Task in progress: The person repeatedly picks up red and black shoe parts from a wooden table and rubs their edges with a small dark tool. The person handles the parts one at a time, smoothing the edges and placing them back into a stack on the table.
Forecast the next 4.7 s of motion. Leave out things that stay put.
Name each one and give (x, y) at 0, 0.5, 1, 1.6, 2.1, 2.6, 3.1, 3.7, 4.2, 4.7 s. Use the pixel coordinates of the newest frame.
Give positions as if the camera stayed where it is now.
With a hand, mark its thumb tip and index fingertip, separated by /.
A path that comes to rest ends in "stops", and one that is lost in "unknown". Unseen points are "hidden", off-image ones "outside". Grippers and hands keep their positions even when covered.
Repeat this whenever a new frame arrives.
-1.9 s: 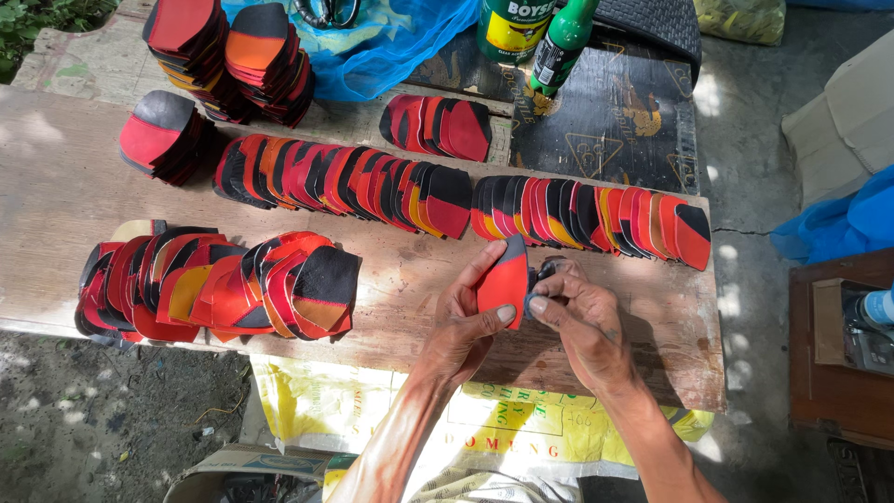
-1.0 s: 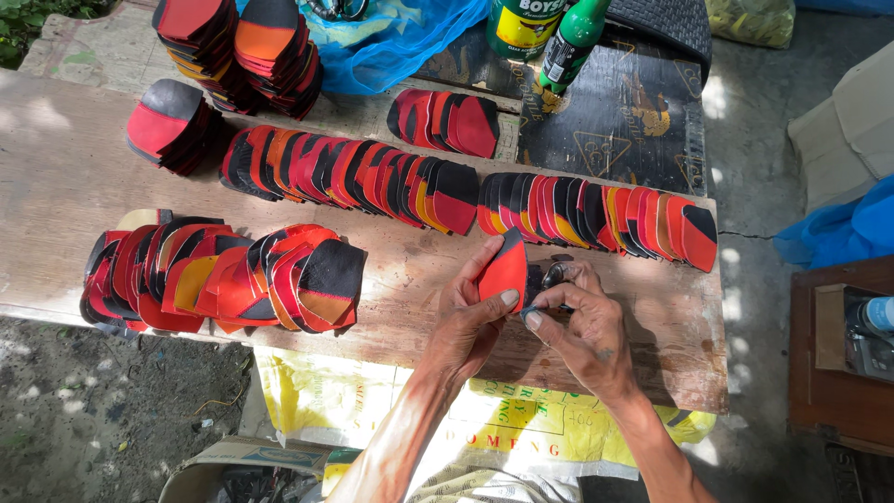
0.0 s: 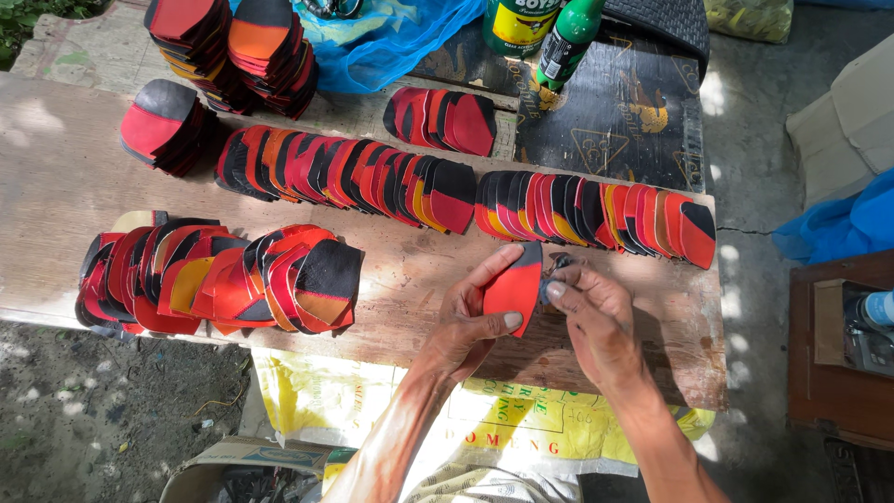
red leather shoe part with black tip: (514, 289) (512, 301) (512, 304) (492, 131) (481, 126) stops
black leather shoe part with orange tip: (328, 282) (328, 282) (328, 282) (328, 282) (328, 282) (349, 276) (360, 281) (372, 286) (382, 291) (485, 315)
small dark edge-rubbing tool: (549, 286) (558, 291) (574, 278) (580, 279) (539, 280) (521, 280) (521, 295) (562, 290) (569, 284) (565, 292)
left hand: (519, 325)/(519, 253) (512, 314)/(517, 263) (508, 315)/(518, 266) (484, 124)/(491, 102) (446, 185)/(449, 151) (333, 277)/(336, 231) (349, 277)/(359, 247) (370, 307)/(378, 258) (373, 304)/(379, 266) (487, 314)/(491, 278)
right hand: (556, 291)/(552, 280) (559, 300)/(555, 292) (579, 281)/(575, 277) (581, 289)/(589, 276) (539, 289)/(541, 277) (530, 288)/(524, 277) (527, 307)/(522, 294) (580, 294)/(564, 285) (584, 293)/(570, 279) (565, 300)/(571, 289)

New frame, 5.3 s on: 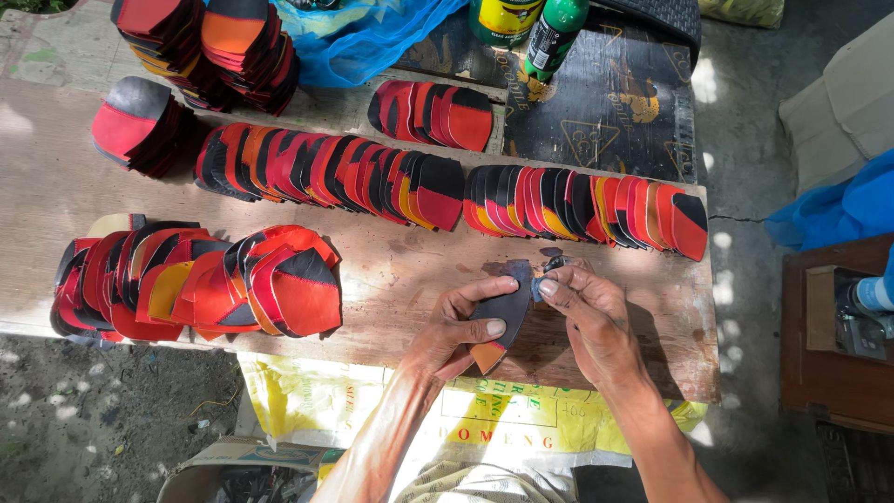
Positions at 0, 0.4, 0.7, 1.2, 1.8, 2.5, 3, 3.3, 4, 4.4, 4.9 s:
black leather shoe part with orange tip: (501, 313) (501, 310) (499, 304) (501, 297) (502, 284) (499, 280) (499, 277) (495, 276) (508, 282) (498, 278) (505, 311)
small dark edge-rubbing tool: (541, 286) (533, 300) (523, 316) (525, 312) (529, 310) (526, 319) (530, 296) (523, 313) (543, 277) (527, 318) (555, 278)
left hand: (500, 330)/(510, 288) (501, 324)/(510, 279) (503, 311)/(506, 264) (504, 309)/(506, 258) (510, 309)/(504, 247) (509, 303)/(496, 243) (511, 302)/(498, 240) (507, 296)/(493, 239) (516, 314)/(510, 248) (509, 302)/(497, 241) (503, 328)/(520, 279)
right hand: (548, 289)/(544, 288) (540, 304)/(536, 302) (529, 317)/(527, 314) (530, 313)/(531, 310) (534, 311)/(534, 308) (529, 322)/(531, 317) (531, 300)/(529, 301) (528, 316)/(531, 308) (549, 281)/(546, 275) (532, 321)/(532, 313) (568, 286)/(558, 274)

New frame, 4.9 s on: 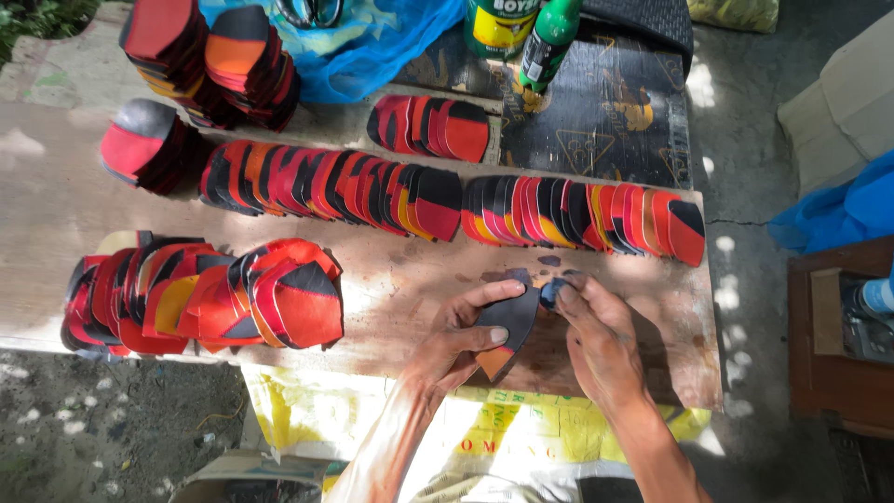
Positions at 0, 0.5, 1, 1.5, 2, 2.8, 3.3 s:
black leather shoe part with orange tip: (506, 321) (486, 131) (498, 134) (475, 134) stops
red leather shoe part with black corner: (307, 303) (307, 303) (307, 303) (316, 315) (354, 309) (505, 320) (515, 331)
small dark edge-rubbing tool: (555, 288) (550, 257) (555, 229) (544, 256) (558, 293) (559, 287) (559, 285)
left hand: (504, 338)/(520, 289) (481, 123)/(484, 95) (479, 138)/(482, 125) (321, 296)/(318, 239) (363, 301)/(351, 248) (511, 327)/(518, 279) (520, 337)/(530, 291)
right hand: (567, 295)/(557, 283) (551, 265)/(561, 255) (558, 240)/(567, 229) (548, 263)/(558, 249) (570, 299)/(561, 287) (564, 295)/(558, 287) (567, 289)/(559, 284)

